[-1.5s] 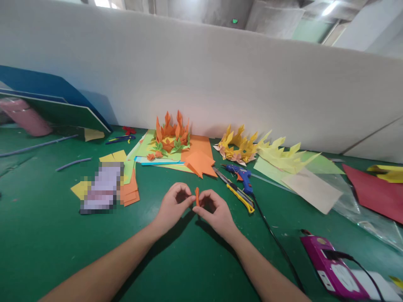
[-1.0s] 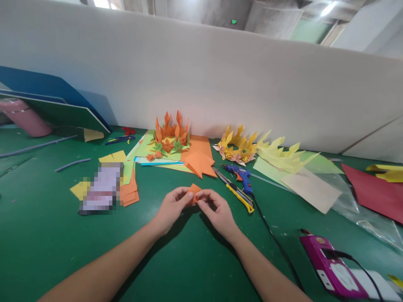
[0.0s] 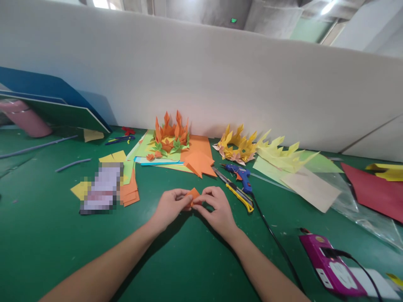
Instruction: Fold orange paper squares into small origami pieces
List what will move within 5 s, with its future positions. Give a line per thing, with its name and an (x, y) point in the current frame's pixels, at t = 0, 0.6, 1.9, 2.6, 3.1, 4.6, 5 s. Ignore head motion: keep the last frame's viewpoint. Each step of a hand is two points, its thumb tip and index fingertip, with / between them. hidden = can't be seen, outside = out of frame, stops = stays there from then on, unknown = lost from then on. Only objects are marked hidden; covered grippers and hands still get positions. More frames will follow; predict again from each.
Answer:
right hand: (194, 203)/(193, 204) (197, 203)/(193, 203) (203, 200)/(205, 202) (199, 200)/(205, 191) (198, 205)/(198, 198) (197, 208)/(200, 197) (195, 212)/(196, 199)

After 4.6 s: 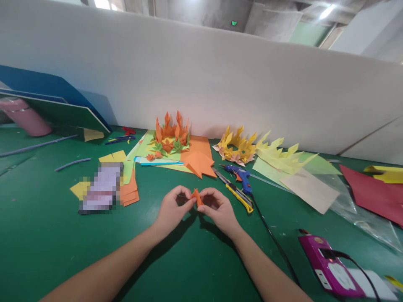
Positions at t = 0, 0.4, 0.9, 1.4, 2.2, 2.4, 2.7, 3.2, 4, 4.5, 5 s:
small folded orange paper: (197, 198) (194, 200) (196, 194) (196, 195) (196, 196) (194, 197) (197, 197) (194, 203) (195, 212) (199, 200) (199, 203)
left hand: (197, 199)/(189, 199) (194, 203)/(193, 200) (200, 199)/(195, 196) (199, 198)/(194, 196) (196, 199)/(194, 198) (199, 201)/(194, 198) (197, 199)/(194, 199) (195, 195)/(194, 199) (196, 201)/(197, 207) (203, 201)/(199, 202) (204, 206)/(195, 209)
right hand: (197, 208)/(200, 198) (195, 212)/(196, 199) (196, 203)/(196, 196) (197, 202)/(195, 195) (200, 200)/(197, 200) (200, 200)/(199, 198) (199, 199)/(198, 196) (197, 202)/(199, 203) (192, 208)/(198, 216) (198, 202)/(195, 208) (199, 202)/(194, 212)

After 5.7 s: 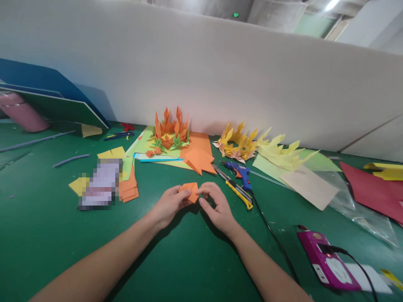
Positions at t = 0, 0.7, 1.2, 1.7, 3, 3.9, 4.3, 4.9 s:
left hand: (194, 189)/(191, 192) (193, 186)/(181, 183) (194, 189)/(194, 187) (192, 192)/(195, 190) (197, 198)/(200, 194) (199, 196)/(198, 185) (200, 196)/(193, 185) (194, 200)/(194, 191)
right hand: (201, 199)/(196, 196) (196, 199)/(194, 198) (195, 199)/(194, 198) (196, 199)/(195, 202) (200, 196)/(200, 202) (202, 194)/(207, 187) (198, 197)/(204, 186) (200, 195)/(200, 192)

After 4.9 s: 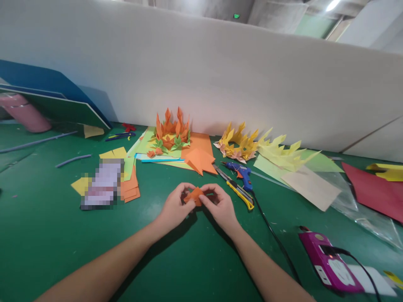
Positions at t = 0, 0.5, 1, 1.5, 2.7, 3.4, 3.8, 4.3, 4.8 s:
small folded orange paper: (195, 196) (195, 194) (195, 196) (194, 197) (196, 201) (192, 194) (195, 198) (197, 202) (197, 206)
left hand: (195, 201)/(195, 191) (197, 194)/(188, 188) (198, 196)/(193, 193) (198, 197)/(188, 188) (201, 198)/(189, 189) (197, 191)/(185, 184) (199, 196)/(187, 187) (199, 196)/(190, 188) (198, 199)/(192, 191)
right hand: (200, 196)/(201, 192) (202, 195)/(201, 197) (202, 195)/(199, 197) (199, 199)/(193, 203) (201, 198)/(197, 203) (201, 199)/(190, 191) (199, 195)/(200, 185) (199, 198)/(205, 191) (200, 201)/(208, 194)

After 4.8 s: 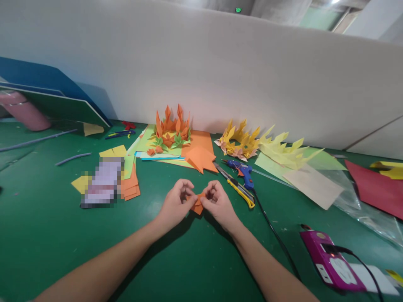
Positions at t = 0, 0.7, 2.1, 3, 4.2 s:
small folded orange paper: (198, 204) (195, 197) (197, 195) (198, 192) (199, 191)
left hand: (198, 197)/(193, 189) (200, 199)/(191, 185) (201, 195)/(188, 182) (200, 195)/(189, 182) (198, 192)/(189, 189)
right hand: (201, 199)/(208, 192) (200, 193)/(203, 193) (203, 197)/(194, 197) (202, 194)/(204, 184) (203, 194)/(203, 190)

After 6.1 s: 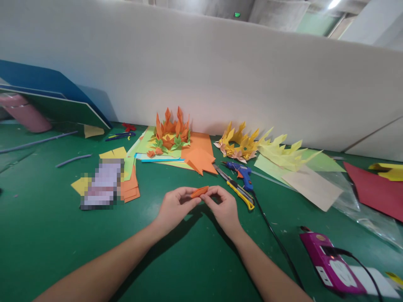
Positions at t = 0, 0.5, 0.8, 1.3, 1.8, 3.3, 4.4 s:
right hand: (202, 195)/(206, 199) (198, 196)/(208, 192) (199, 197)/(202, 192) (197, 199)/(199, 190) (202, 195)/(202, 196) (198, 199)/(200, 199) (200, 197)/(194, 198)

